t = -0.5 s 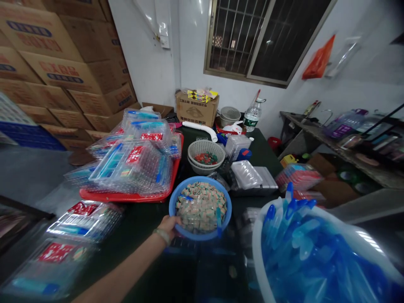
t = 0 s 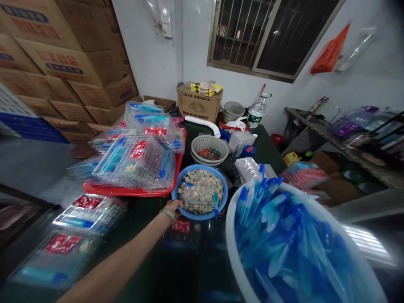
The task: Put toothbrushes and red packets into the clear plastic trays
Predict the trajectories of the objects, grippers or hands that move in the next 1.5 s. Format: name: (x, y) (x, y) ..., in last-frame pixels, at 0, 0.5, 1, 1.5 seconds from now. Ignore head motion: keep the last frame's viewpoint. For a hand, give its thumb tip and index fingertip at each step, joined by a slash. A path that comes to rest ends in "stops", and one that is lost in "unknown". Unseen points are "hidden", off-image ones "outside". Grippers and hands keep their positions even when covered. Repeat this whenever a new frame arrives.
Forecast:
white basin of blue toothbrushes: hidden (209, 201) (207, 183) (207, 184)
blue basin of small beige items: (200, 192) (198, 202) (196, 212) (196, 212)
left hand: (183, 207)/(181, 202) (166, 224)/(167, 218) (147, 264)/(148, 256) (150, 299)/(152, 278)

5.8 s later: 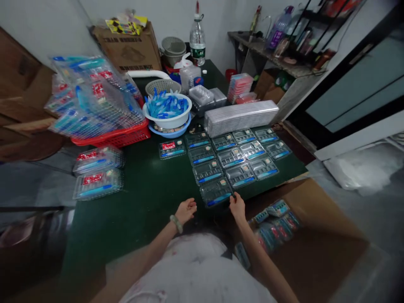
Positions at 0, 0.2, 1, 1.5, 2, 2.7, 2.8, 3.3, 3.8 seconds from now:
clear tray with blue toothbrush: (216, 193) (216, 192) (171, 187) (172, 166) stops
clear tray with blue toothbrush: (208, 172) (208, 172) (208, 172) (207, 172) (205, 182) stops
left hand: (197, 207)/(195, 199) (206, 197)/(201, 193) (159, 193)/(159, 196) (158, 167)/(156, 171) (171, 152)/(167, 145) (173, 155)/(177, 140) (173, 154)/(176, 139) (172, 154)/(172, 138) (167, 161)/(166, 141)
right hand: (232, 196)/(233, 192) (232, 197)/(232, 193) (205, 190)/(206, 182) (208, 189)/(207, 178) (208, 198)/(205, 189) (208, 195)/(204, 189) stops

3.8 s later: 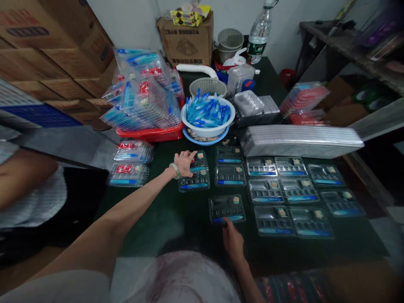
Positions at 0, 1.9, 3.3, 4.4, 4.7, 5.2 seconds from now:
clear tray with toothbrush and red packets: (194, 162) hidden (127, 172) stops
clear tray with blue toothbrush: (194, 180) (194, 180) (171, 184) (167, 179) stops
clear tray with blue toothbrush: (227, 209) (225, 209) (172, 210) (172, 215) stops
clear tray with blue toothbrush: (230, 175) (230, 175) (230, 175) (227, 178) (211, 188) (237, 196)
clear tray with blue toothbrush: (229, 155) (229, 155) (229, 155) (218, 157) (198, 165) (196, 165)
right hand: (226, 228)/(224, 219) (223, 229)/(223, 218) (191, 213)/(194, 207) (220, 199)/(219, 187) (203, 212)/(201, 200) (260, 219)/(262, 209)

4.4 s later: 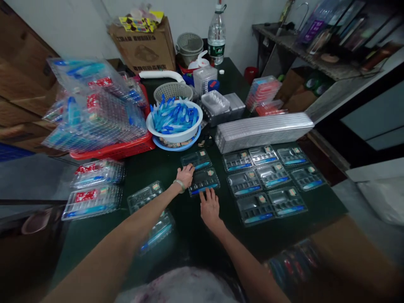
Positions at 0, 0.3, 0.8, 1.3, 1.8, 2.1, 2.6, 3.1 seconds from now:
clear tray with blue toothbrush: (204, 181) (186, 195) (179, 197) stops
clear tray with blue toothbrush: (196, 161) (177, 173) (172, 175) stops
clear tray with blue toothbrush: (237, 161) (237, 161) (237, 161) (234, 161) (207, 167) (205, 167) stops
clear tray with blue toothbrush: (244, 182) (244, 182) (244, 182) (241, 182) (214, 187) (213, 187) (212, 193) (212, 193)
clear tray with blue toothbrush: (255, 208) (255, 208) (256, 205) (254, 204) (225, 212) (218, 213) stops
clear tray with blue toothbrush: (263, 155) (263, 155) (263, 155) (263, 155) (263, 155) (263, 155) (264, 152) (255, 155)
left hand: (190, 177)/(195, 168) (172, 189)/(176, 181) (216, 181)/(217, 173) (231, 179)/(236, 168) (205, 185)/(210, 174) (212, 183)/(214, 172) (265, 169)/(266, 159) (257, 171)/(259, 162)
right hand: (203, 203)/(201, 191) (187, 222)/(184, 209) (243, 213)/(244, 203) (238, 205)/(240, 193) (211, 218)/(209, 204) (231, 212)/(233, 197) (272, 194)/(278, 186) (260, 191)/(264, 183)

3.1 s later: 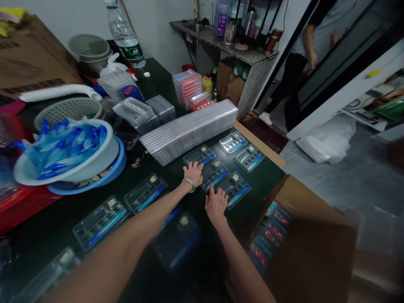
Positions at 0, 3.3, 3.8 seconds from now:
clear tray with blue toothbrush: (177, 241) (177, 241) (181, 250)
clear tray with blue toothbrush: (199, 157) (172, 185) (172, 185)
clear tray with blue toothbrush: (214, 175) (186, 204) (186, 204)
clear tray with blue toothbrush: (232, 190) (207, 227) (207, 227)
clear tray with blue toothbrush: (232, 142) (186, 184) (172, 204)
clear tray with blue toothbrush: (249, 158) (211, 196) (192, 224)
left hand: (201, 176)/(203, 165) outside outside
right hand: (209, 196)/(212, 185) (189, 191)/(197, 182) (168, 293)/(172, 265)

